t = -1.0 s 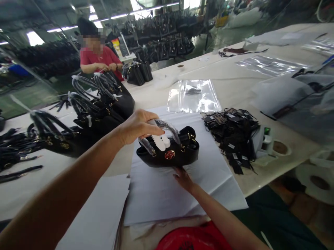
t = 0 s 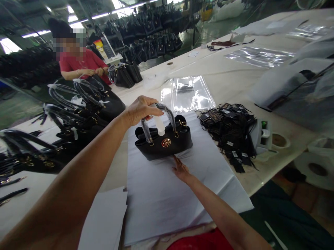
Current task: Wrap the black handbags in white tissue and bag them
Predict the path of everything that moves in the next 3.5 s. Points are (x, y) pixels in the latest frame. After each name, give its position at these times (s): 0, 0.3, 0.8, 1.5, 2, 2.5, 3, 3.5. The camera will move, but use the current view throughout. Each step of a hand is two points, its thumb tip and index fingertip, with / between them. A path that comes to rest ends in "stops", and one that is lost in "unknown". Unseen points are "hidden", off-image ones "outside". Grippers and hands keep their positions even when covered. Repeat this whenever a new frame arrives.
black handbag with gold emblem: (164, 141) (165, 141) (165, 141) (165, 141) (164, 144) (171, 174) (168, 178) (168, 178)
white tissue sheet: (175, 181) (175, 181) (176, 172) (172, 175) (169, 166) (183, 193) (180, 209) (168, 193)
left hand: (162, 112)/(157, 113) (154, 130)/(140, 110) (178, 230)/(175, 211) (162, 194)/(166, 195) (155, 174)/(158, 177) (160, 201)/(164, 207) (159, 195)/(164, 196) (181, 212)/(184, 195)
right hand: (173, 168)/(171, 156) (191, 199)/(186, 190) (196, 204)/(200, 206) (189, 180)/(192, 175) (153, 117)/(152, 115) (162, 150)/(161, 148) (185, 231)/(158, 229) (178, 175)/(174, 176)

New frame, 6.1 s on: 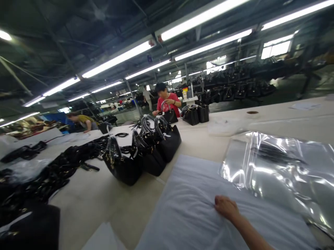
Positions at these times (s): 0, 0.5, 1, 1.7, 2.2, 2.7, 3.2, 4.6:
white tissue sheet: (209, 212) outside hidden hidden hidden outside outside outside
right hand: (219, 204)/(215, 203) (205, 247)/outside unknown

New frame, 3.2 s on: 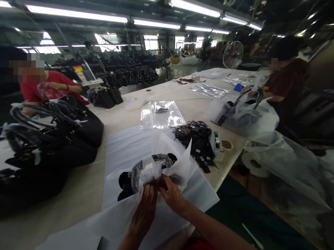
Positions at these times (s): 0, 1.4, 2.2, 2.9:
black handbag with gold emblem: (147, 175) (154, 173) (145, 173) (145, 176)
white tissue sheet: (159, 177) (169, 172) (158, 180) (155, 180)
right hand: (161, 189)/(157, 183) (223, 162)/(222, 165) (154, 185)/(158, 192) (153, 180)/(159, 191)

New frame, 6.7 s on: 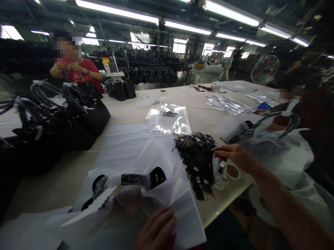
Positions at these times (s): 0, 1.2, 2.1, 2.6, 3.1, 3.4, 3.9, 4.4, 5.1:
black hang tag with cord: (215, 154) (139, 242) outside (117, 239) outside (110, 247) (119, 238) (111, 238) (117, 244)
left hand: (169, 236)/(178, 222) (137, 241)/(143, 247) (102, 237)/(109, 225) (95, 230)/(91, 209) (111, 225)/(120, 212) (88, 223)/(96, 210) (104, 197)/(108, 198) (76, 214)/(81, 215) (98, 229)/(101, 233)
right hand: (214, 153)/(212, 152) (138, 235)/(138, 234) (103, 248)/outside (110, 235)/(115, 239) (109, 208)/(113, 213) (100, 204)/(106, 209) (102, 205)/(108, 209) (106, 207)/(115, 207) (106, 233)/(116, 210)

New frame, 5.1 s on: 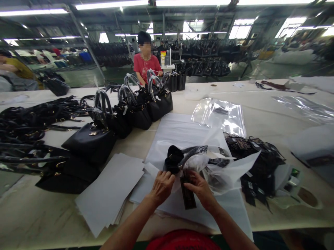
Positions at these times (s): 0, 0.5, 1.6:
black hang tag with cord: (188, 194) (188, 185) (184, 176)
left hand: (172, 179)/(173, 182) (171, 195)/(169, 196) (184, 196)/(183, 189)
right hand: (185, 183)/(185, 172) (186, 198)/(182, 191) (184, 186)/(184, 193)

